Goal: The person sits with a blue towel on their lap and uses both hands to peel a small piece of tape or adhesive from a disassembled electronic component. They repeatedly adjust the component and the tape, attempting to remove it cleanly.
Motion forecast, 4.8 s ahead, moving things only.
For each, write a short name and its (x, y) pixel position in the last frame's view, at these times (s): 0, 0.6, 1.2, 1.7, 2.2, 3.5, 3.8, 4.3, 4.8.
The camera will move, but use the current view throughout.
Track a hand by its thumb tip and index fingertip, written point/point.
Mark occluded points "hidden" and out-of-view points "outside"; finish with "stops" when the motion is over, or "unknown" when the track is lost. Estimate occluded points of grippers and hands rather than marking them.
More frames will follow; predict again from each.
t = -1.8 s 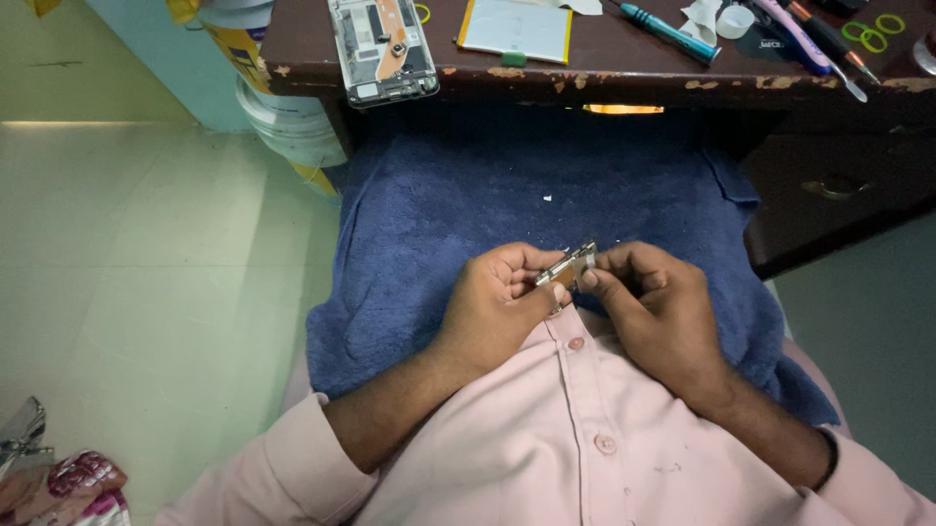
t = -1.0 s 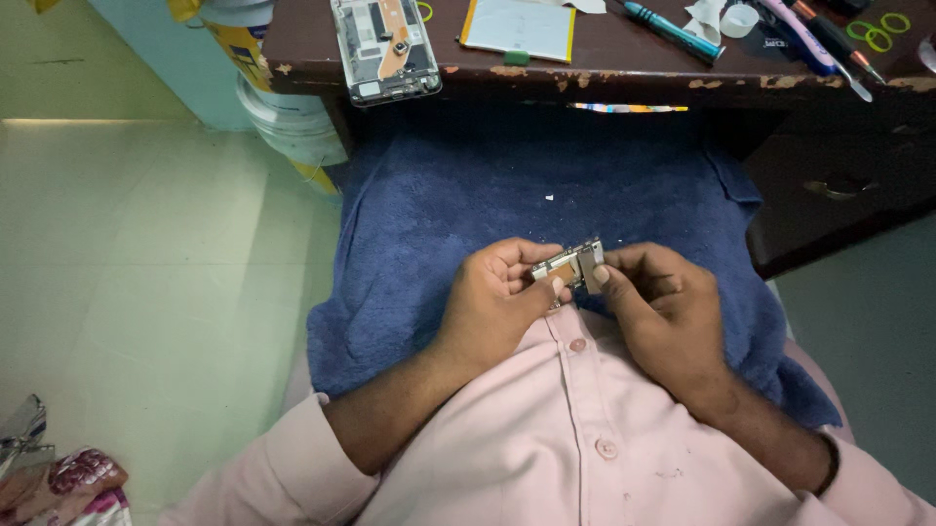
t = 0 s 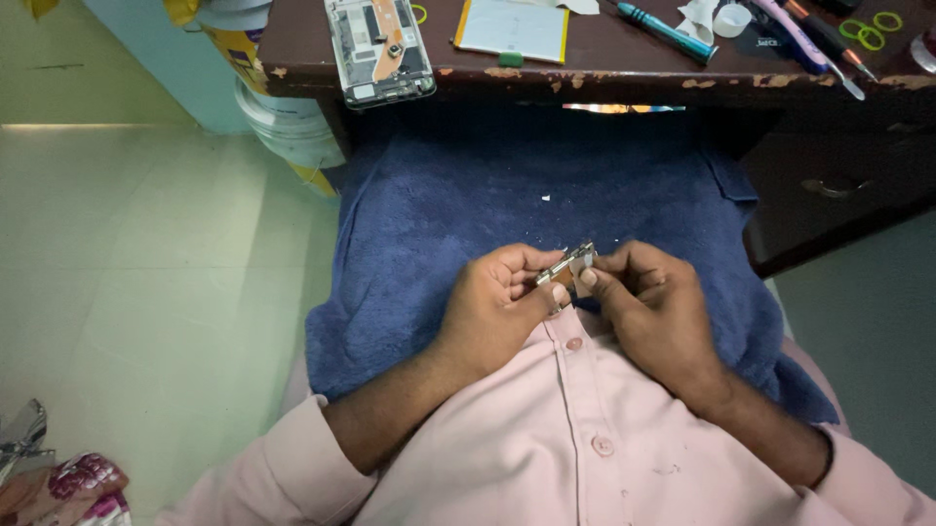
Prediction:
small phone circuit board: (566, 266) (565, 257) (581, 261) (595, 273) (596, 271) (594, 262) (585, 267) stops
thin metal razor blade: (584, 272) (602, 259) (622, 292) (627, 296) (630, 294) (626, 289) (620, 297) (615, 297) (616, 305)
left hand: (562, 289)/(569, 263) (555, 278)/(558, 249) (570, 297)/(577, 262) (579, 310)/(592, 276) (578, 301)/(594, 270) (573, 293)/(580, 270) (572, 285)/(585, 261) (569, 284)/(575, 263) (563, 278)/(579, 252)
right hand: (590, 274)/(590, 283) (611, 266)/(615, 261) (594, 278)/(598, 267) (597, 282)/(609, 280) (599, 281)/(615, 280) (597, 275)/(603, 275) (587, 286)/(596, 273) (583, 292)/(589, 279) (583, 301)/(580, 283)

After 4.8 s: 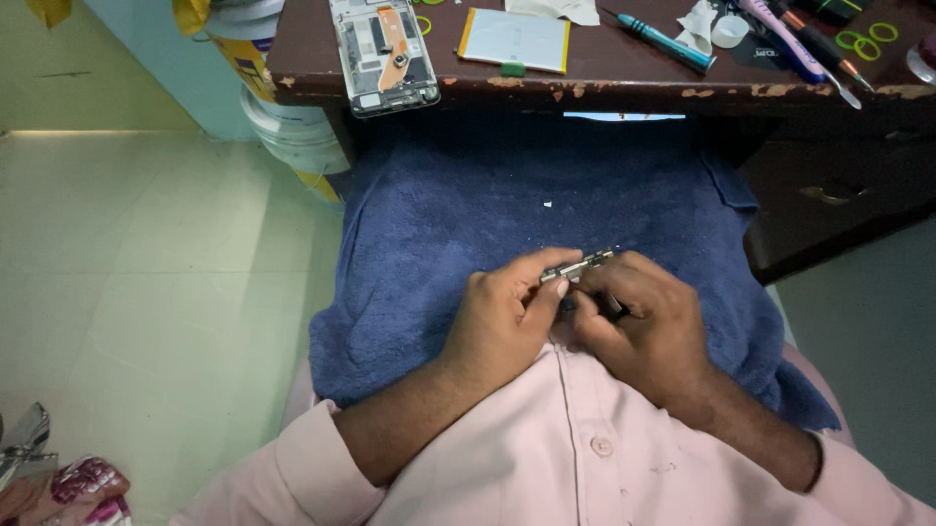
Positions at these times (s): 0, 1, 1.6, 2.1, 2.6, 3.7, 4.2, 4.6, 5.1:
small phone circuit board: (576, 269) (578, 274) (555, 257) (552, 245) (557, 251) (556, 276) (505, 241) (522, 252) (535, 265)
thin metal razor blade: (613, 305) (616, 310) (626, 315) (650, 263) (654, 266) (582, 273) (651, 268) (628, 258) (582, 269)
left hand: (559, 279)/(575, 253) (559, 296)/(579, 264) (534, 265)/(543, 230) (539, 276)/(537, 227) (543, 279)/(541, 231) (538, 275)/(554, 252) (513, 267)/(520, 231) (535, 267)/(526, 251) (547, 275)/(552, 250)
right hand: (580, 302)/(577, 284) (586, 307)/(585, 294) (592, 310)/(596, 305) (624, 254)/(630, 257) (620, 254)/(625, 256) (580, 292)/(583, 275) (627, 251)/(627, 253) (631, 252)/(624, 248) (594, 275)/(586, 262)

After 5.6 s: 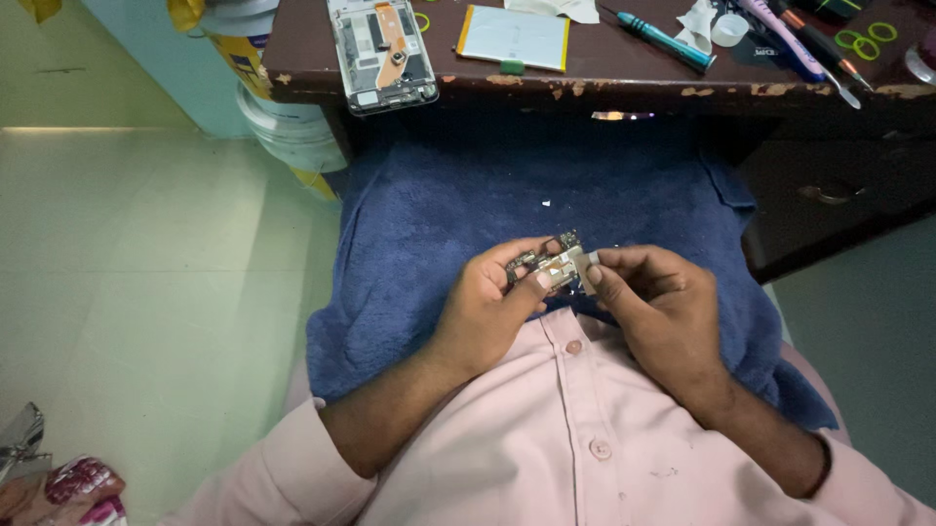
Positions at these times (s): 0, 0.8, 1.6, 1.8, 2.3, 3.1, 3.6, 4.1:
thin metal razor blade: (586, 270) (591, 267) (576, 272) (578, 272) (574, 274) (574, 278) (576, 280) (607, 292)
left hand: (547, 275)/(562, 249) (550, 281)/(550, 252) (546, 259)/(566, 270) (546, 260)/(568, 275) (551, 264)/(572, 279) (549, 267)/(569, 278) (553, 266)/(571, 280) (561, 276)/(580, 272)

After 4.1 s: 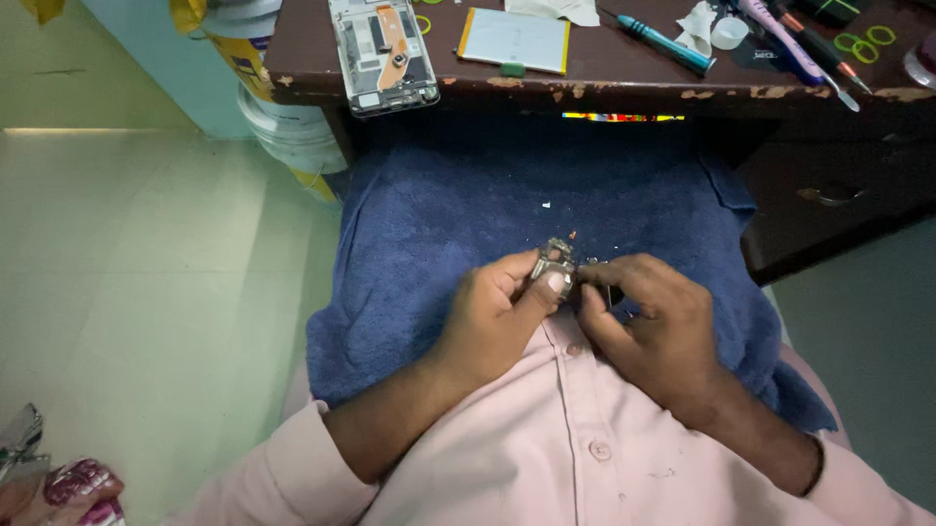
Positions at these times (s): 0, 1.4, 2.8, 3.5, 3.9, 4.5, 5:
small phone circuit board: (554, 272) (572, 274) (556, 270) (568, 274) (570, 275) (573, 282) (559, 273)
left hand: (559, 278)/(578, 274) (558, 274)/(584, 274) (553, 284)/(535, 280) (564, 290)/(545, 290) (572, 299)/(552, 294) (566, 293)/(538, 303) (541, 268)/(524, 279)
right hand: (588, 293)/(586, 271) (593, 303)/(596, 291) (581, 294)/(588, 272) (593, 286)/(597, 274) (583, 286)/(590, 270) (601, 283)/(608, 275) (638, 260)/(630, 275)

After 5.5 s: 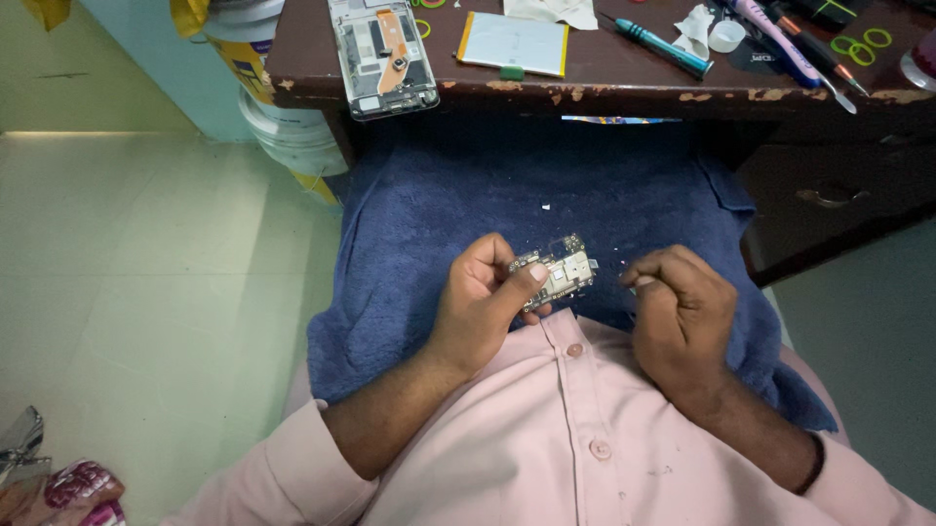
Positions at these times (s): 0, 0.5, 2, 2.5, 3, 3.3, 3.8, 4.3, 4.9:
small phone circuit board: (557, 273) (558, 274) (537, 273) (552, 253) (562, 260) (561, 261) (560, 267) stops
thin metal razor blade: (639, 285) (654, 274) (575, 280) (582, 269) (582, 270) stops
left hand: (540, 267)/(524, 280) (540, 268)/(524, 280) (530, 282)/(520, 244) (544, 282)/(551, 231) (560, 296)/(569, 246) (556, 292)/(570, 246) (546, 292)/(568, 255) stops
right hand: (656, 278)/(629, 283) (623, 259)/(628, 257) (585, 289)/(589, 270) (586, 284)/(589, 261) (589, 280)/(590, 260) (588, 281)/(586, 262) (591, 278)/(584, 262) (588, 277)/(579, 264) (588, 273)/(585, 260)

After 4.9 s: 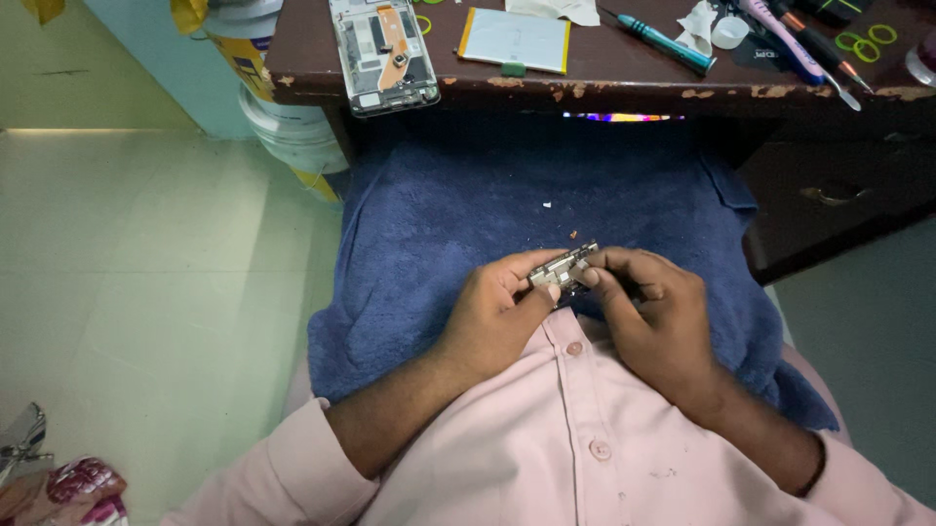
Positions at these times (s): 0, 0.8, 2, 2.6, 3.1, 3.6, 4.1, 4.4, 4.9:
small phone circuit board: (563, 267) (564, 263) (558, 284) (564, 273) (556, 266) (560, 265) (559, 272) (553, 288) (550, 287)
right hand: (593, 271)/(590, 259) (583, 285)/(587, 274) (586, 284)/(577, 270) (593, 275)/(594, 267) (585, 285)/(581, 266) (585, 284)/(583, 265) (588, 284)/(579, 267) (595, 295)/(572, 274) (576, 297)/(571, 278)

